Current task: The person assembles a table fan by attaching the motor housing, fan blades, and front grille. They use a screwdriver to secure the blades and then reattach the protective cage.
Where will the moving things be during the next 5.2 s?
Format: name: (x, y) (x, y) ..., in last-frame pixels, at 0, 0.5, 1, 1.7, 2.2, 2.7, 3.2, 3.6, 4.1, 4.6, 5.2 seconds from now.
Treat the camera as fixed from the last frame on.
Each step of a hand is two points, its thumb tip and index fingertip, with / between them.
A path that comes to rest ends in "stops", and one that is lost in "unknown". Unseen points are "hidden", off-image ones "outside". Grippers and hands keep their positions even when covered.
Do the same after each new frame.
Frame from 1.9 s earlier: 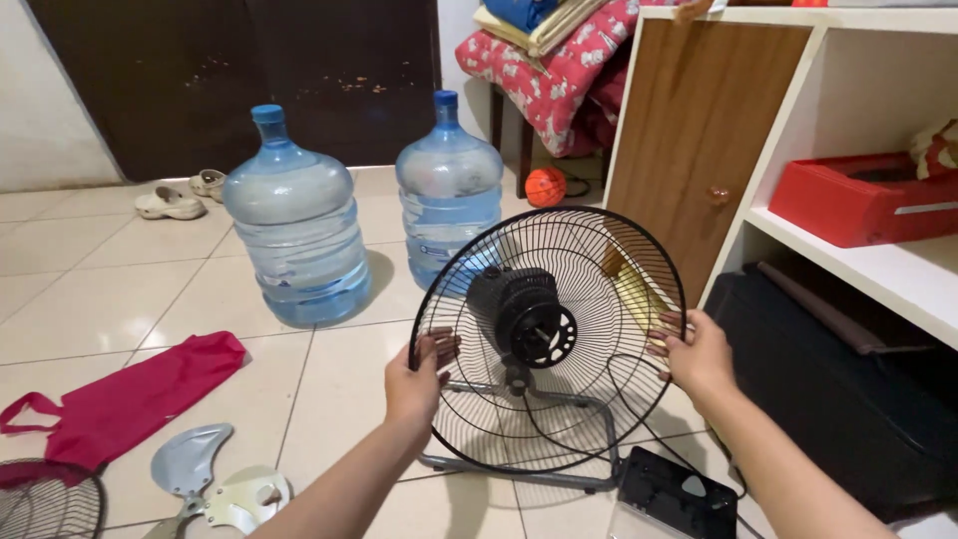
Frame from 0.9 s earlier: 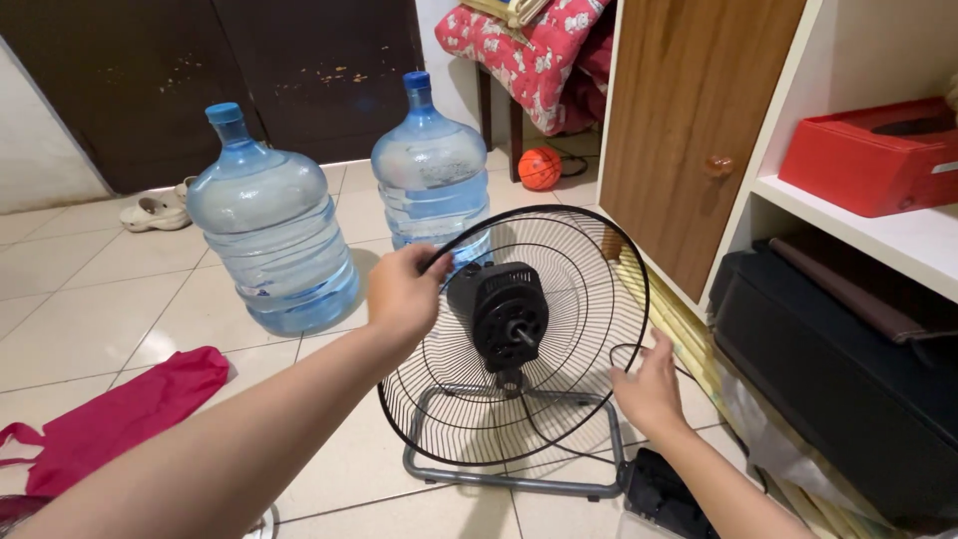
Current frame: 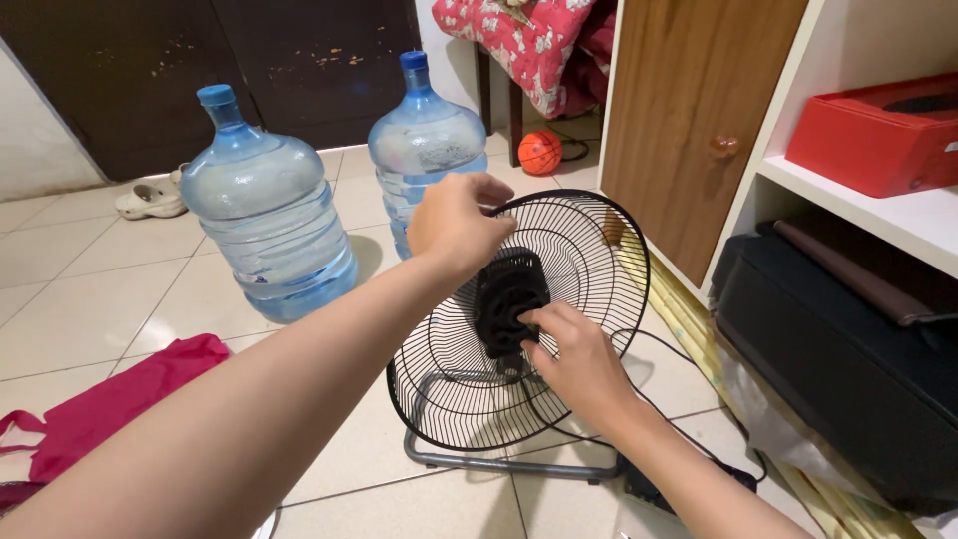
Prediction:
black wire rear fan grille: (518, 320) (518, 317) (550, 325) (550, 325) (550, 325) (550, 325) (550, 325) (550, 325) (538, 318) stops
black plastic lock nut: hidden hidden outside outside outside (186, 444) (412, 294) (579, 326) (521, 320) (513, 320) (525, 310)
left hand: (506, 220)/(505, 194) (516, 214)/(463, 127) (178, 313)/(125, 273) outside outside/(128, 537) (167, 453)/(187, 439) (271, 387)/(279, 359) (388, 273)/(371, 252) (464, 252)/(451, 234) (447, 265)/(455, 231) (441, 266)/(454, 230)
right hand: (527, 347)/(528, 320) (532, 334)/(528, 307) (366, 349)/(349, 328) outside/(171, 519) outside (148, 481)/(143, 443) (363, 325)/(374, 269) (555, 346)/(583, 315) (506, 338)/(523, 304) (505, 340)/(506, 313) (509, 309)/(534, 306)

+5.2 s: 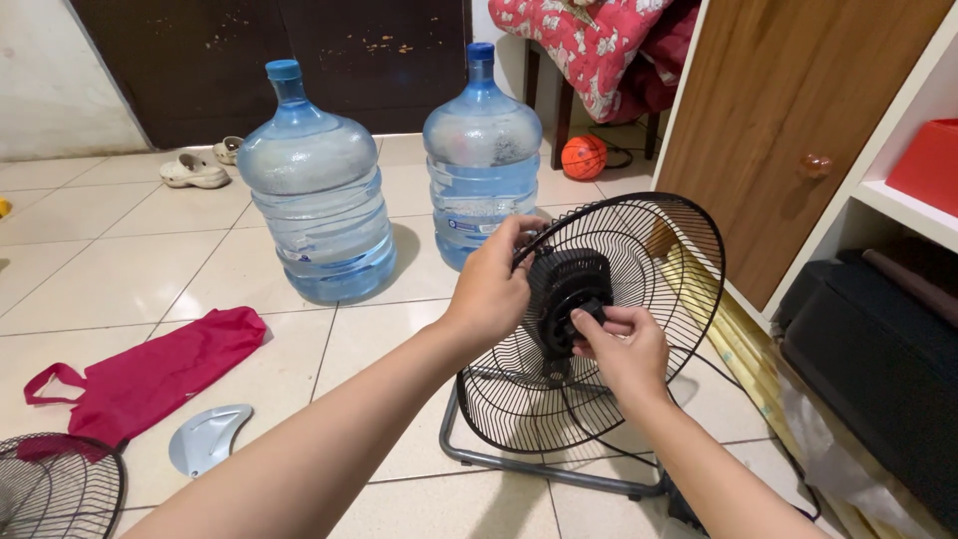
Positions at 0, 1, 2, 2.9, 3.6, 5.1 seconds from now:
left hand: (522, 262)/(540, 225) (515, 264)/(536, 225) (500, 276)/(525, 226) (512, 267)/(534, 221) (507, 272)/(536, 221) (542, 251)/(573, 204)
right hand: (578, 313)/(601, 313) (578, 307)/(601, 324) (570, 316)/(613, 326) (585, 303)/(606, 336) (571, 324)/(610, 337) (566, 316)/(614, 320)

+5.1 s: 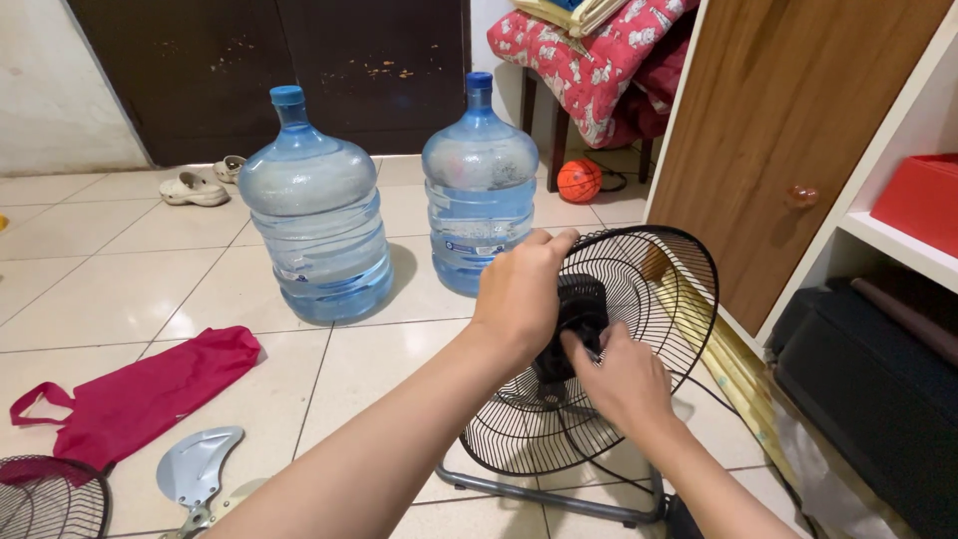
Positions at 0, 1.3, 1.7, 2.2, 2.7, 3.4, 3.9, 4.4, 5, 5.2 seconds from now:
left hand: (539, 275)/(569, 229) (524, 276)/(558, 226) (527, 275)/(557, 225) (523, 280)/(556, 226) (521, 286)/(552, 228) (516, 285)/(549, 231) (509, 286)/(539, 230) (514, 289)/(544, 231) stops
right hand: (562, 338)/(609, 343) (575, 364)/(572, 334) (570, 347)/(579, 333) (586, 316)/(603, 333) (588, 309)/(600, 358) (567, 336)/(601, 348) (598, 313)/(577, 355) (586, 314)/(600, 361) (596, 309)/(599, 352) (603, 318)/(578, 361)

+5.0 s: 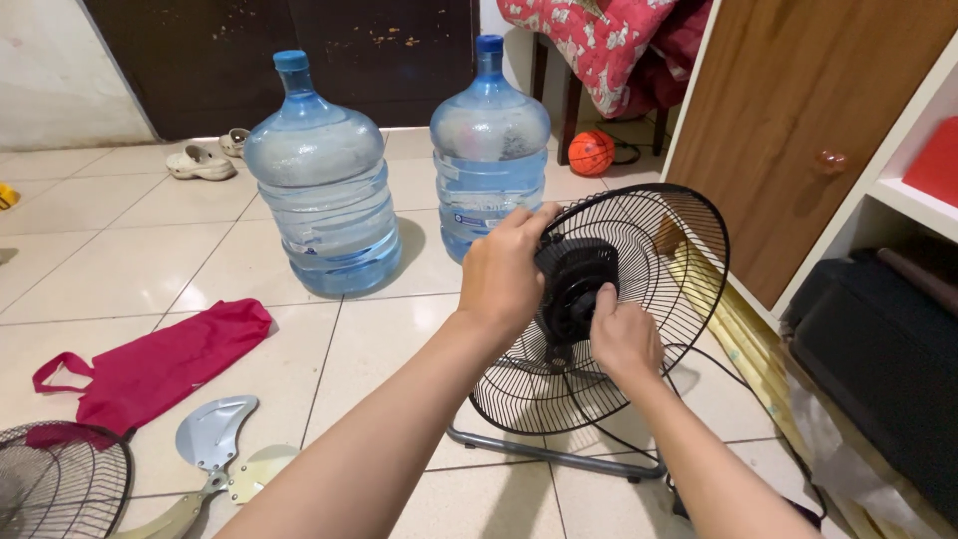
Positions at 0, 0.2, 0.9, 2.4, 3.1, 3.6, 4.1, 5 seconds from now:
black wire rear fan grille: (597, 308) (599, 311) (601, 310) (596, 312) (552, 322) (515, 338) (508, 349) (478, 348)
black fan motor on grey stand: (573, 295) (573, 295) (573, 295) (569, 298) (544, 306) (522, 313) (520, 323) (507, 325)
black plastic lock nut: (587, 305) (590, 307) (590, 307) (600, 311) (600, 311) (508, 336) (495, 344) (469, 341)
left hand: (520, 264)/(553, 202) (520, 267)/(552, 203) (518, 264)/(551, 203) (499, 283)/(546, 209) (448, 242)/(444, 196) (513, 352)/(492, 354) (496, 352)/(488, 357) (464, 337)/(456, 341)
right hand: (605, 283)/(608, 327) (612, 292)/(586, 335) (586, 289)/(608, 324) (723, 280)/(745, 271) (692, 299)/(694, 292) (656, 349)/(662, 356) (641, 374)/(675, 375) (593, 301)/(582, 347)

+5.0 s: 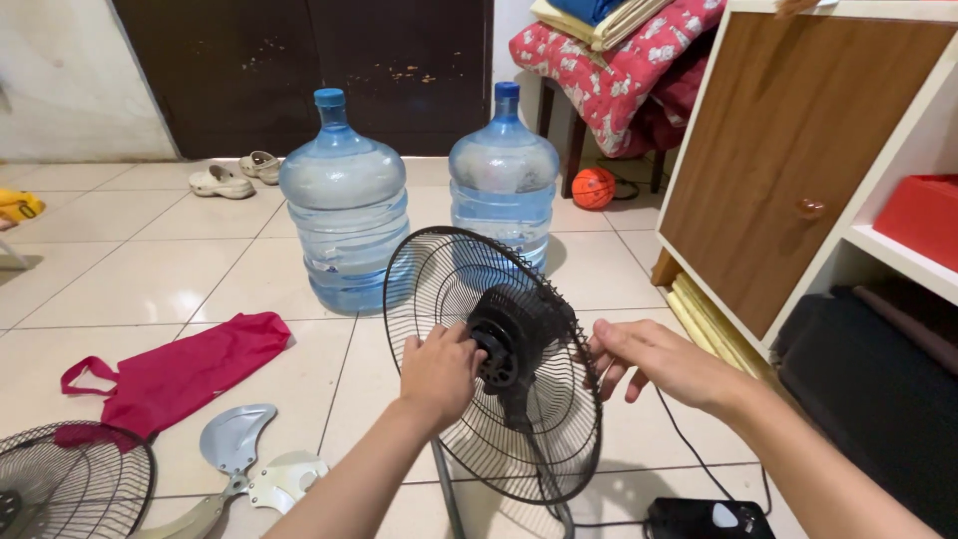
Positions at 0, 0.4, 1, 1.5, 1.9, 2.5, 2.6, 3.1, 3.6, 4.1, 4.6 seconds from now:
black wire rear fan grille: (493, 364) (455, 372) (469, 375) (469, 369) (474, 376) (471, 370) (470, 368) (468, 371) (468, 369) (473, 370) (481, 361)
black fan motor on grey stand: (518, 344) (494, 353) (492, 359) (489, 350) (493, 355) (488, 354) (488, 352) (487, 354) (489, 349) (491, 351) (485, 365)
black plastic lock nut: (485, 356) (450, 350) (457, 361) (458, 351) (462, 358) (456, 355) (456, 353) (458, 357) (464, 353) stops
left hand: (481, 353)/(472, 357) (439, 359)/(431, 366) (478, 371)/(440, 346) (472, 360)/(442, 338) (475, 360)/(449, 354) (474, 363)/(449, 353) (474, 360)/(447, 350) (474, 379)/(443, 335) (474, 365)/(452, 333) (474, 363)/(453, 337) (329, 387)/(316, 368)
right hand: (601, 322)/(589, 364) (545, 329)/(539, 317) (522, 336)/(519, 312) (514, 339)/(510, 302) (521, 337)/(516, 305) (510, 351)/(513, 308) (506, 353)/(511, 307) (507, 357)/(508, 314) (513, 352)/(510, 309) (519, 347)/(514, 315) (564, 231)/(545, 233)

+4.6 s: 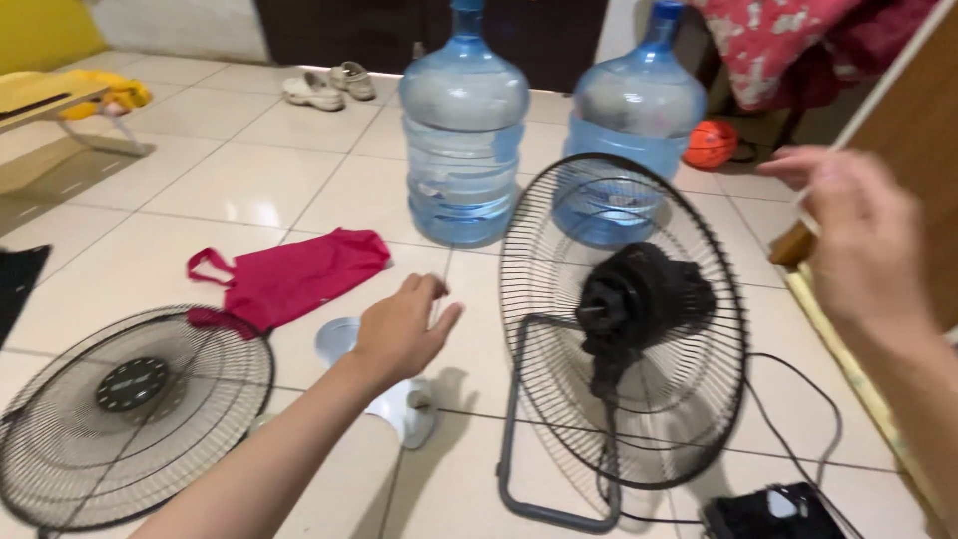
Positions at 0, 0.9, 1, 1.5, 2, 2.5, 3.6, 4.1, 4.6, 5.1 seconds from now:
three-blade metal fan propeller: (367, 392) (351, 382) (349, 384) (361, 329) (497, 264) (569, 302) (579, 312) (578, 310) (575, 313) (582, 307)
left hand: (458, 310)/(441, 289) (334, 389)/(330, 378) (334, 389)/(334, 381) (353, 335)/(356, 329) (510, 265)/(517, 274) (567, 311)/(578, 313) (563, 301)/(566, 302) (566, 304)/(563, 304) (568, 309)/(558, 305) (575, 305)/(571, 303)
right hand: (826, 171)/(781, 172) (444, 401)/(454, 392) (433, 408)/(443, 398) (451, 352)/(456, 334) (569, 276)/(571, 257) (617, 285)/(614, 261) (679, 307)/(667, 270) (680, 324)/(707, 327) (724, 300)/(692, 261) (714, 286)/(727, 211)

